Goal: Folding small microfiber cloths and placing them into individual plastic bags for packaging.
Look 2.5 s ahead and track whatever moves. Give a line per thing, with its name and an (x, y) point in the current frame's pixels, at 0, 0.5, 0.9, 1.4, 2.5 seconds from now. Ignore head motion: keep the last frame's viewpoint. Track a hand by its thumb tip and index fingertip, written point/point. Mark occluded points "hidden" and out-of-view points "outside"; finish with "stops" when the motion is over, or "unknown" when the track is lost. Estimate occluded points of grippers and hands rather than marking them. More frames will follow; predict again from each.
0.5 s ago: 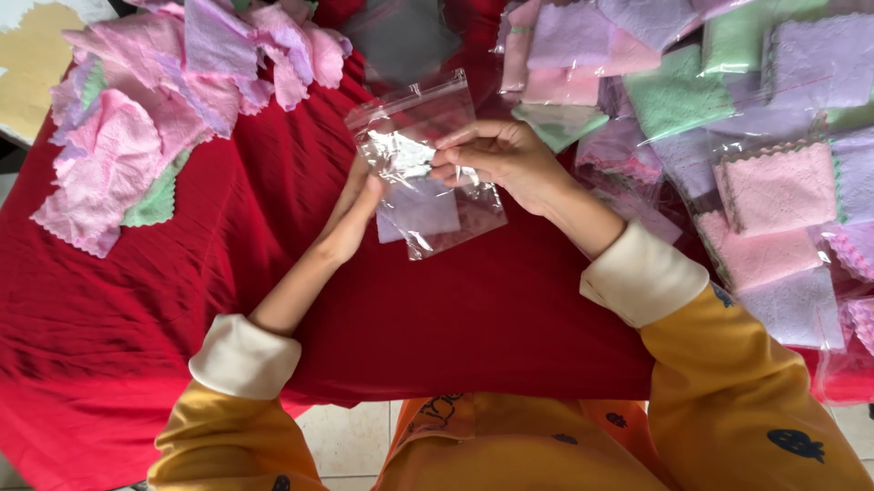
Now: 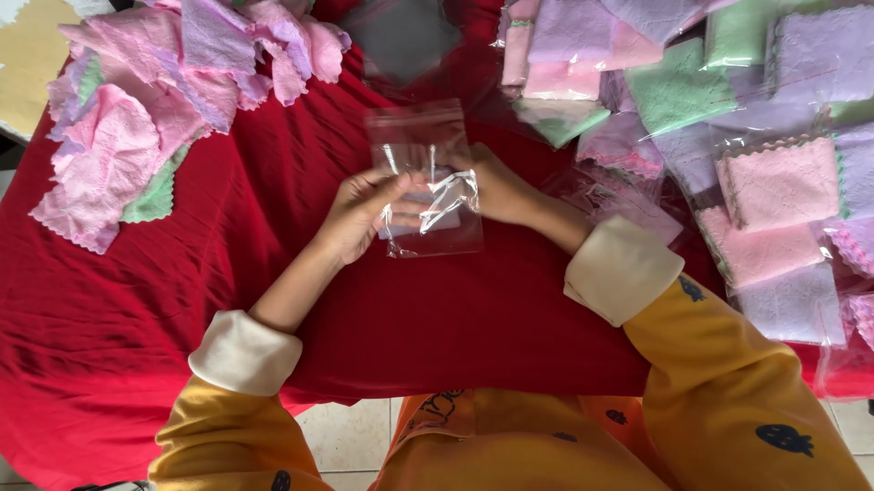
clear plastic zip bag: (425, 179) (441, 220) (444, 211) (437, 220) (434, 239)
folded lavender cloth with green edge: (421, 205) (431, 205) (486, 71) (462, 132) (483, 175)
left hand: (408, 176)/(424, 173) (428, 203)/(451, 210) (428, 206)/(444, 203) (419, 196)/(442, 176) (420, 194)/(443, 175)
right hand: (437, 179)/(418, 164) (454, 199)/(452, 172) (508, 92)/(534, 25) (476, 146)/(479, 93) (492, 164)/(468, 142)

